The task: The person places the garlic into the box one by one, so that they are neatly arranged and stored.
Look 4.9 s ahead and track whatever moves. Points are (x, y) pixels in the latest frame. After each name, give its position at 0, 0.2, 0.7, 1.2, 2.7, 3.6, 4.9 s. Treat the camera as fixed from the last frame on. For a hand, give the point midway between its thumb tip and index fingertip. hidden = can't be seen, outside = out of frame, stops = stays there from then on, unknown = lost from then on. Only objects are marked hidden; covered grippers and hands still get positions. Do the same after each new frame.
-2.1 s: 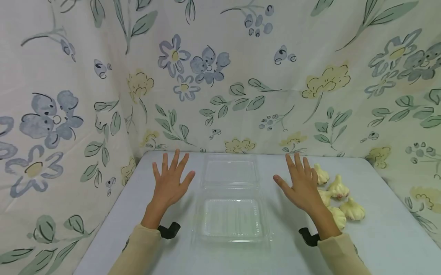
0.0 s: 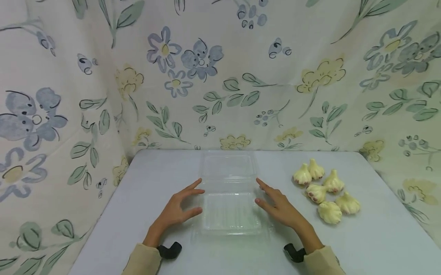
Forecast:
garlic bulb: (330, 212) (330, 212) (330, 212) (330, 212) (328, 213) (310, 199) (275, 185)

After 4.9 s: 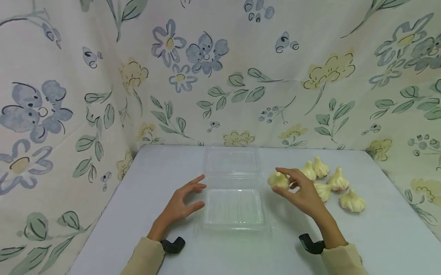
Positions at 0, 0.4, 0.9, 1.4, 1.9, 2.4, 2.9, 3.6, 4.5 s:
garlic bulb: (278, 182) (262, 179) (242, 180) (232, 181) (225, 183) (218, 189) stops
right hand: (275, 180) (258, 178) (238, 179) (227, 179) (222, 183) (213, 189) stops

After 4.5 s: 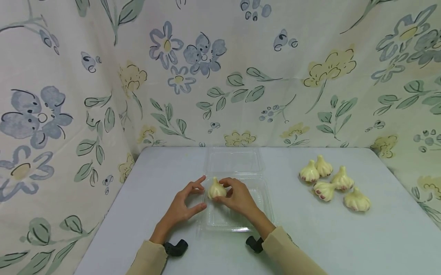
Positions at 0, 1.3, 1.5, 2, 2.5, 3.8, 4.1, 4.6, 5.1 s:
right hand: (215, 193) (230, 181) (236, 179) (256, 175) (279, 175) (348, 177) (361, 182) (365, 191) (362, 192)

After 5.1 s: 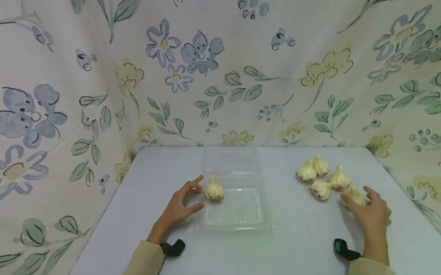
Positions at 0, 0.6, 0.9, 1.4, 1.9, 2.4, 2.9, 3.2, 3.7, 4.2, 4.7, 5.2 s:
garlic bulb: (354, 199) (356, 197) (358, 196) (357, 187) (349, 183) (331, 178) (315, 175) (309, 176) (293, 178) (279, 181) (270, 184) (258, 188)
right hand: (358, 191) (357, 193) (359, 191) (356, 183) (346, 178) (329, 174) (313, 173) (307, 172) (291, 175) (277, 179) (269, 183) (255, 187)

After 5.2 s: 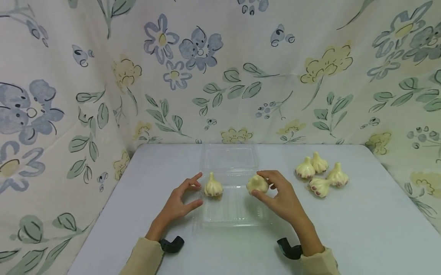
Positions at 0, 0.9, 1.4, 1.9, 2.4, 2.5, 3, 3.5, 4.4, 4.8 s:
garlic bulb: (257, 185) (236, 196) (223, 204) (218, 209) (214, 210) stops
right hand: (254, 185) (232, 196) (218, 204) (212, 211) stops

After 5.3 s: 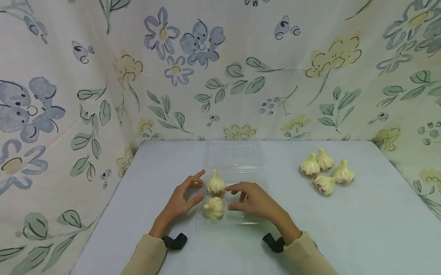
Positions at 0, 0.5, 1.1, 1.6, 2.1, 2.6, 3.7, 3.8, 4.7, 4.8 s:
garlic bulb: (325, 184) (325, 184) (325, 184) (325, 184) (325, 184) (324, 184) (325, 182) (326, 181) (317, 177) (314, 175)
right hand: (226, 201) (246, 186) (280, 170) (314, 165) (334, 169) (330, 179) (327, 184) (329, 184) (320, 176) (317, 175)

